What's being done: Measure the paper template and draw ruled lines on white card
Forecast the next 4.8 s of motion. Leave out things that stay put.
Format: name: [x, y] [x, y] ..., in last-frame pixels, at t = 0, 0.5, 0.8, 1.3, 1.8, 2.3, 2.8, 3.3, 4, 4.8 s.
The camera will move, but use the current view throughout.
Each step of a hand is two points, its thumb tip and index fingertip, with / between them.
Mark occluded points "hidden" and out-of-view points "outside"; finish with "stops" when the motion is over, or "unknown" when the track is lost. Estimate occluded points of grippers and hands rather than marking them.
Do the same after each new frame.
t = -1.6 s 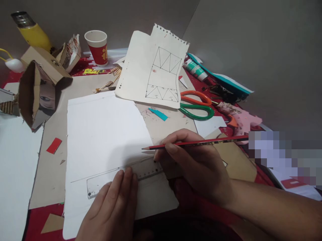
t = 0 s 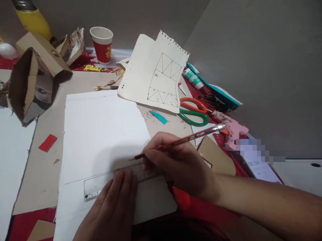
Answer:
red and black pencil: [179, 143] [167, 149] [167, 148] [167, 148] [162, 157] [158, 154] [154, 150] [156, 148] [161, 146] [168, 145]
left hand: [140, 225]/[135, 184] [140, 221]/[136, 181] [141, 221]/[136, 181] [138, 218]/[135, 180] [124, 207]/[136, 179] [131, 208]/[135, 179] stops
right hand: [144, 151]/[149, 157] [134, 161]/[138, 164] [134, 159]/[139, 164] [133, 158]/[139, 164] [130, 166]/[130, 172] [129, 167]/[130, 172] [129, 164]/[132, 170] [130, 164]/[134, 170] [135, 163]/[139, 168] [141, 161]/[146, 166]

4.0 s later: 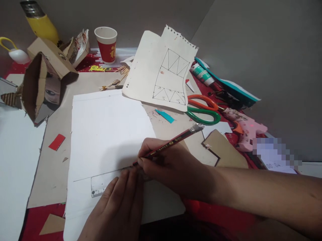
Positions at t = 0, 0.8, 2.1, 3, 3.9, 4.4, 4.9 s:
red and black pencil: [168, 145] [175, 144] [187, 141] [200, 139] [209, 138] [217, 138] [258, 230]
clear plastic ruler: [131, 177] [131, 177] [132, 176] [134, 175] [134, 174] [135, 174] [124, 196]
left hand: [136, 207]/[142, 179] [137, 208]/[141, 181] [142, 218]/[142, 180] [138, 216]/[142, 177] unknown
right hand: [141, 162]/[145, 168] [146, 161]/[152, 166] [157, 156]/[158, 163] [165, 155]/[170, 162] [173, 151]/[174, 160] [177, 151]/[181, 160] [208, 192]/[184, 173]

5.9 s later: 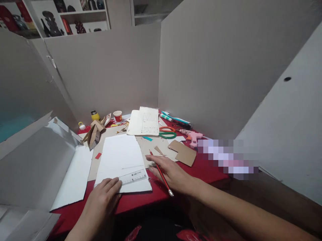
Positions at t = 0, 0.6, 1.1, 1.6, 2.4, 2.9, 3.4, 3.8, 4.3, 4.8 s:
red and black pencil: [161, 174] [172, 161] [163, 162] [179, 135] [166, 114] [162, 107] [152, 110] [154, 125] [156, 143] [158, 143]
clear plastic ruler: [124, 179] [125, 182] [122, 193] [143, 138] [139, 123] [136, 117] [135, 127] [135, 135] [136, 142] [136, 145]
paper template with triangle diagrams: [144, 123] [144, 123] [144, 123] [144, 123] [142, 122] [141, 122] [117, 133] [131, 153] [131, 148] [131, 148]
left hand: [116, 190]/[122, 183] [109, 191]/[120, 183] [106, 201]/[114, 190] [138, 144]/[136, 137] [128, 120]/[125, 119] [121, 118]/[120, 116] unknown
right hand: [151, 168]/[144, 158] [160, 155]/[155, 149] [152, 157]/[147, 151] [159, 130]/[159, 133] unknown

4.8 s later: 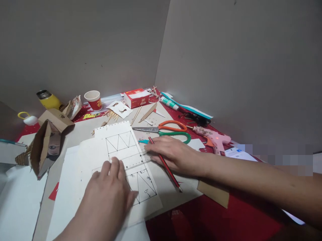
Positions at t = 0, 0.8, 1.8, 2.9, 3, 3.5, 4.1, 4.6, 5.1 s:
red and black pencil: [165, 165] [161, 169] [161, 169] [162, 166] [162, 165] [168, 165] [171, 160] stops
clear plastic ruler: [123, 165] [120, 169] [120, 169] [127, 166] [127, 166] [134, 165] [138, 164] stops
left hand: [129, 188]/[122, 164] [151, 209]/[137, 174] [155, 209]/[140, 173] [163, 213]/[147, 173] [163, 212]/[148, 174] [166, 214]/[153, 176] [170, 223]/[156, 176] [168, 219]/[152, 176] [164, 214]/[150, 175]
right hand: [152, 157]/[145, 152] [153, 157]/[145, 158] [153, 158]/[144, 158] [154, 162]/[143, 156] [154, 162]/[143, 156] [163, 160]/[151, 157] [167, 156]/[154, 153] stops

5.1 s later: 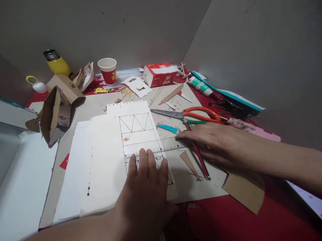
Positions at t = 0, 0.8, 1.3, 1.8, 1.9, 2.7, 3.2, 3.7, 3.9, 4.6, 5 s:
red and black pencil: [197, 149] [199, 149] [214, 158] [211, 109] [201, 113] [191, 117] [188, 117] [191, 116] [191, 116] [191, 117] [193, 116]
left hand: [178, 202]/[166, 161] [162, 195]/[165, 159] [162, 194]/[165, 160] [161, 196]/[165, 159] [161, 195]/[165, 159] [162, 199]/[166, 161] [164, 201]/[167, 160] [163, 202]/[166, 164] [161, 201]/[167, 163] [166, 203]/[164, 163] [162, 208]/[165, 165]
right hand: [193, 146]/[177, 139] [196, 144]/[178, 140] [199, 141]/[181, 132] [182, 118]/[166, 126] [176, 118]/[163, 127] [173, 124]/[172, 131] [173, 129]/[171, 134] [172, 128]/[177, 135] [171, 129]/[180, 136] [168, 127]/[172, 135] [169, 125]/[168, 136]

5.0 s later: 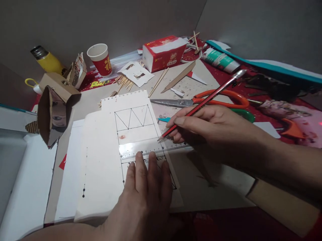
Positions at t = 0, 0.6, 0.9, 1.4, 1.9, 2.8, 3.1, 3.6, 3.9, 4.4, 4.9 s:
red and black pencil: [201, 106] [225, 102] [195, 149] [191, 149] [187, 150] hidden [225, 110] [222, 90] [220, 75] [174, 201] [180, 176]
clear plastic ruler: [155, 147] [153, 145] [153, 146] [152, 148] [150, 147] [168, 68] [160, 91] [142, 105] [181, 23] [123, 179] [129, 156]
paper template with triangle diagrams: [124, 151] [124, 151] [124, 151] [124, 151] [124, 151] [121, 156] [119, 150] [129, 154] [110, 114] [87, 95] [87, 95]
left hand: [164, 211]/[167, 165] [162, 202]/[165, 165] [169, 208]/[165, 165] [173, 217]/[163, 166] [174, 213]/[163, 166] [136, 156]/[117, 141] [101, 137]/[77, 122] [99, 120]/[94, 115] [65, 86]/[64, 81] [14, 51]/outside [59, 214]/[69, 174]
right hand: [169, 120]/[168, 134] [178, 117]/[170, 123] [185, 156]/[169, 136] [185, 146]/[175, 141] [184, 148]/[170, 139] [236, 109]/[217, 77] [190, 117]/[183, 106] [152, 132]/[155, 120] [174, 82]/[185, 66] [151, 198]/[143, 173] [156, 172]/[149, 150]

